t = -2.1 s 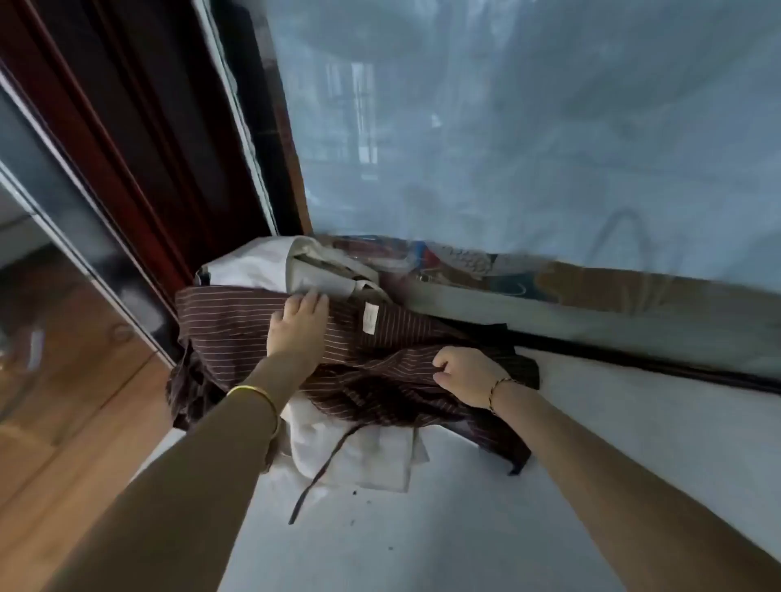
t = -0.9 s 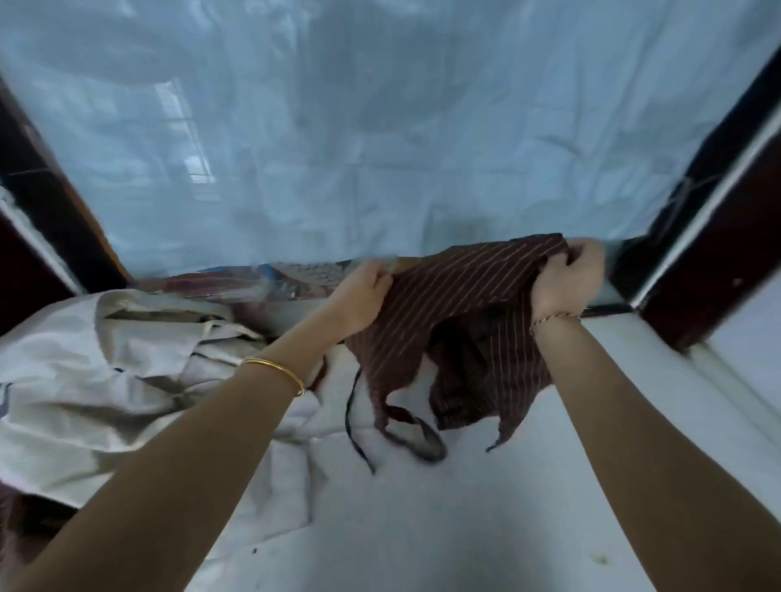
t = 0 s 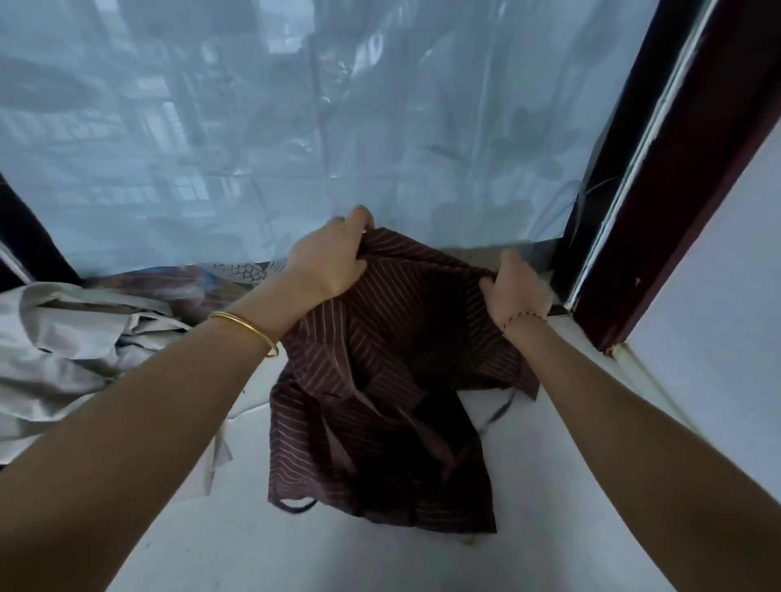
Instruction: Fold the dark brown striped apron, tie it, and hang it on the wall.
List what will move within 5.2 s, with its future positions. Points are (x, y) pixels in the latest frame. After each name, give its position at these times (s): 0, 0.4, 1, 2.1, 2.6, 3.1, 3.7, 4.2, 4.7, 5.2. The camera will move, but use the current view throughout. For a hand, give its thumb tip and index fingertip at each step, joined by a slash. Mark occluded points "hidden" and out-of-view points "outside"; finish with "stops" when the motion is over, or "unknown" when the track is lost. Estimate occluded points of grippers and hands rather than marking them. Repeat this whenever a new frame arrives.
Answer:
dark brown striped apron: (397, 378) (387, 369) (437, 331) (431, 461) (447, 455) (441, 430) (437, 455) (426, 457) (433, 450) (436, 457)
left hand: (360, 254)/(367, 226) (280, 239)/(289, 234) (289, 347)/(289, 361) (295, 394)/(294, 375) (390, 359)/(392, 341) (399, 310)/(401, 320) (411, 409)/(402, 416) (383, 371)/(381, 383) (340, 361)/(348, 368) (337, 390)/(340, 373)
right hand: (488, 272)/(502, 271) (518, 275)/(495, 277) (477, 174)/(495, 136) (478, 424)/(481, 408) (549, 376)/(568, 362) (542, 346)/(565, 347) (495, 395)/(477, 383) (485, 384)/(480, 381) (508, 380)/(501, 381) (530, 389)/(521, 388)

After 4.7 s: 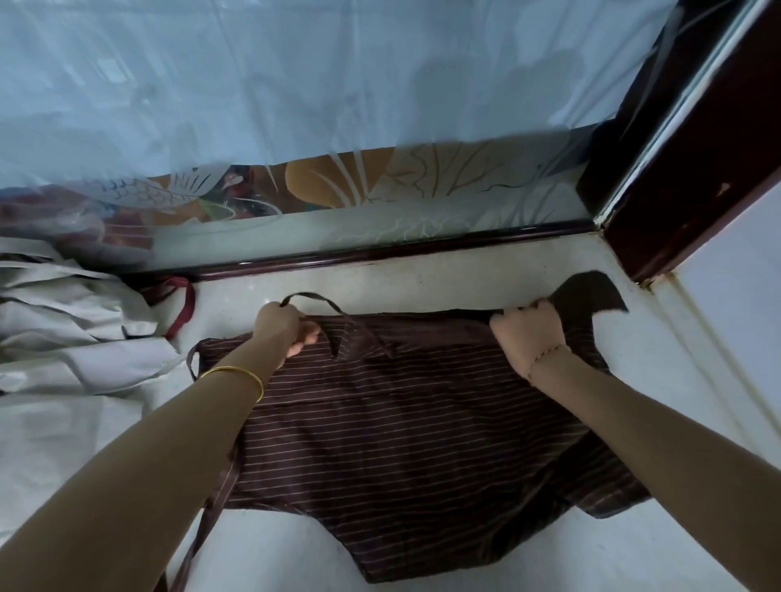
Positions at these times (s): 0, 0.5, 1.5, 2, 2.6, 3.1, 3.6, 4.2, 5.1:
dark brown striped apron: (415, 427) (420, 430) (422, 424) (416, 423) (432, 208) (398, 430) (387, 437) (380, 387) (374, 401)
left hand: (290, 316)/(303, 323) (292, 351)/(296, 326) (323, 350)/(336, 327) (297, 349)/(307, 329) (106, 133)/(100, 112) (258, 480)/(241, 482) (288, 524)/(301, 524) (293, 453)/(291, 455) (285, 423)/(284, 415)
right hand: (517, 334)/(506, 334) (544, 342)/(531, 337) (594, 291)/(576, 299) (568, 299)/(588, 288) outside (618, 473)/(604, 467) (596, 453)/(589, 459) (587, 416)/(583, 431) (500, 384)/(487, 375)

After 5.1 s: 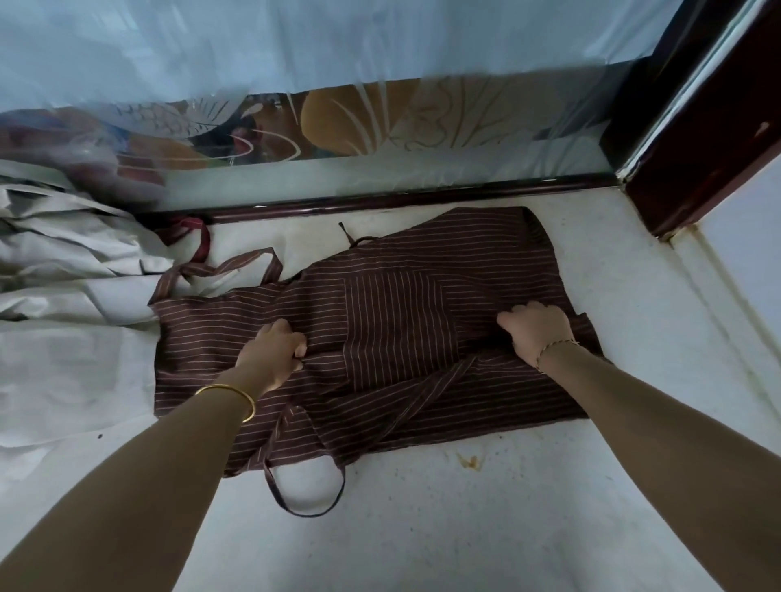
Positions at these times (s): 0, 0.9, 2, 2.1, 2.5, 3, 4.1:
dark brown striped apron: (390, 342) (449, 176) (475, 345) (479, 379) (473, 394) (454, 384) (465, 387)
left hand: (303, 360)/(302, 353) (191, 37)/(186, 48) unknown
right hand: (516, 329)/(503, 321) (692, 95)/(721, 25) (606, 391)/(615, 382) (611, 414)/(619, 388) (512, 343)/(517, 320) (520, 305)/(531, 265) (579, 311)/(579, 304)

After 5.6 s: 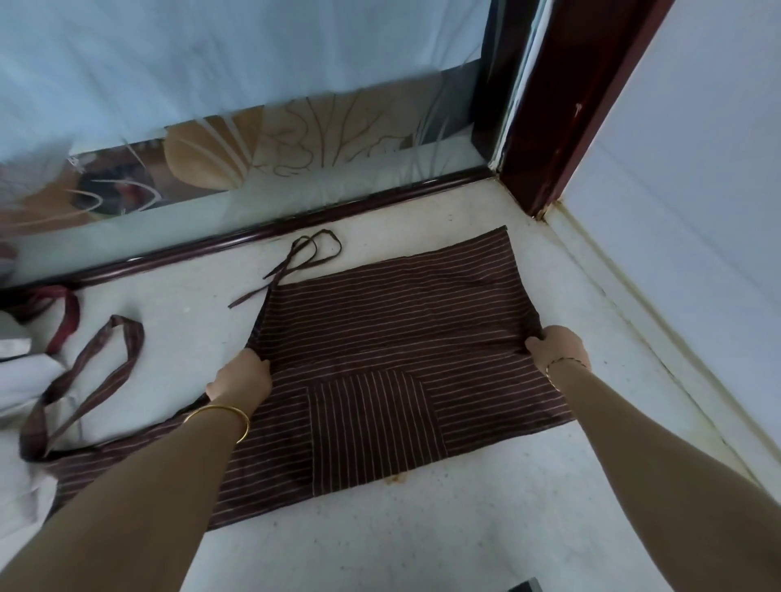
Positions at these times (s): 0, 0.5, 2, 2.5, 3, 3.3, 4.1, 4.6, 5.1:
dark brown striped apron: (378, 372) (381, 374) (363, 390) (366, 289) (360, 377) (368, 388) (374, 388) (341, 390) (319, 399)
left hand: (263, 360)/(255, 370) (258, 342)/(248, 320) (262, 374)/(228, 367) (182, 236)/(190, 247) (256, 415)/(241, 409) (291, 425)/(272, 407) (114, 423)/(67, 431) (54, 410)/(46, 407) outside
right hand: (536, 341)/(538, 355) (538, 317)/(542, 304) (505, 315)/(530, 308) (531, 208)/(543, 213) (542, 363)/(548, 373) (559, 340)/(577, 340) (318, 385)/(313, 350) (227, 445)/(222, 404) (229, 440)/(222, 400)

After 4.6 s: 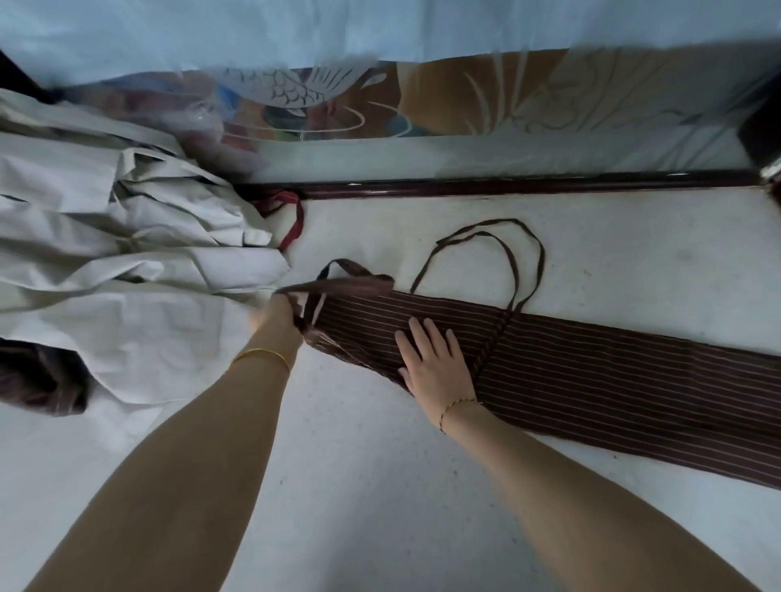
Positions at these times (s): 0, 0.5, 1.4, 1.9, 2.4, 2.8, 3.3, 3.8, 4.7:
dark brown striped apron: (537, 372) (524, 376) (518, 385) (545, 387) (554, 385) (551, 384) (555, 382) (562, 383) (563, 384)
left hand: (287, 301)/(288, 297) (170, 253)/(173, 247) (400, 325)/(409, 313) (407, 363)/(415, 342) (332, 344)/(340, 332) (307, 338)/(313, 325) (331, 325)/(309, 318) (336, 318)/(327, 303) (316, 327)/(316, 318)
right hand: (406, 382)/(408, 343) (408, 377)/(409, 339) (434, 266)/(398, 285) (438, 338)/(429, 325) (494, 353)/(488, 357) (470, 382)/(468, 378) (451, 382)/(459, 383) (454, 382)/(456, 382) (465, 382)/(472, 375)

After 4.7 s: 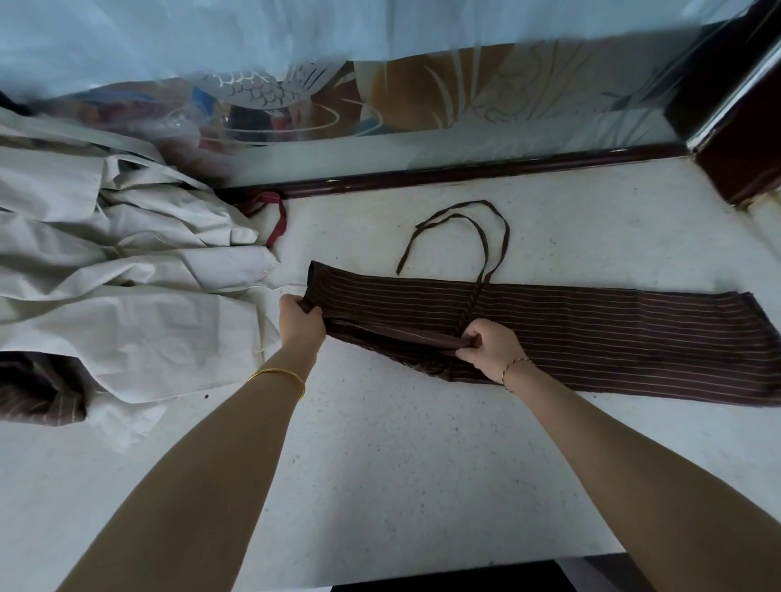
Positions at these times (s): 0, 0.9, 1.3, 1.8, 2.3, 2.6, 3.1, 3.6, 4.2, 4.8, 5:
dark brown striped apron: (543, 337) (552, 339) (594, 340) (605, 339) (588, 337) (589, 337) (574, 338) (545, 339) (551, 333) stops
left hand: (311, 314)/(310, 306) (365, 304)/(365, 286) (472, 333)/(480, 314) (468, 321)/(475, 305) (426, 321)/(422, 289) (437, 329)/(449, 287) (529, 308)/(542, 269) (659, 365)/(667, 318) (695, 324)/(711, 297) (714, 338)/(742, 306) (716, 336)/(730, 307)
right hand: (456, 348)/(462, 342) (422, 341)/(409, 324) (520, 280)/(486, 297) (509, 315)/(509, 307) (456, 293)/(457, 287) (465, 296)/(470, 289) (705, 346)/(721, 326) (743, 351)/(763, 365) (755, 313)/(762, 299) (736, 347)/(773, 359) (756, 351)/(764, 359)

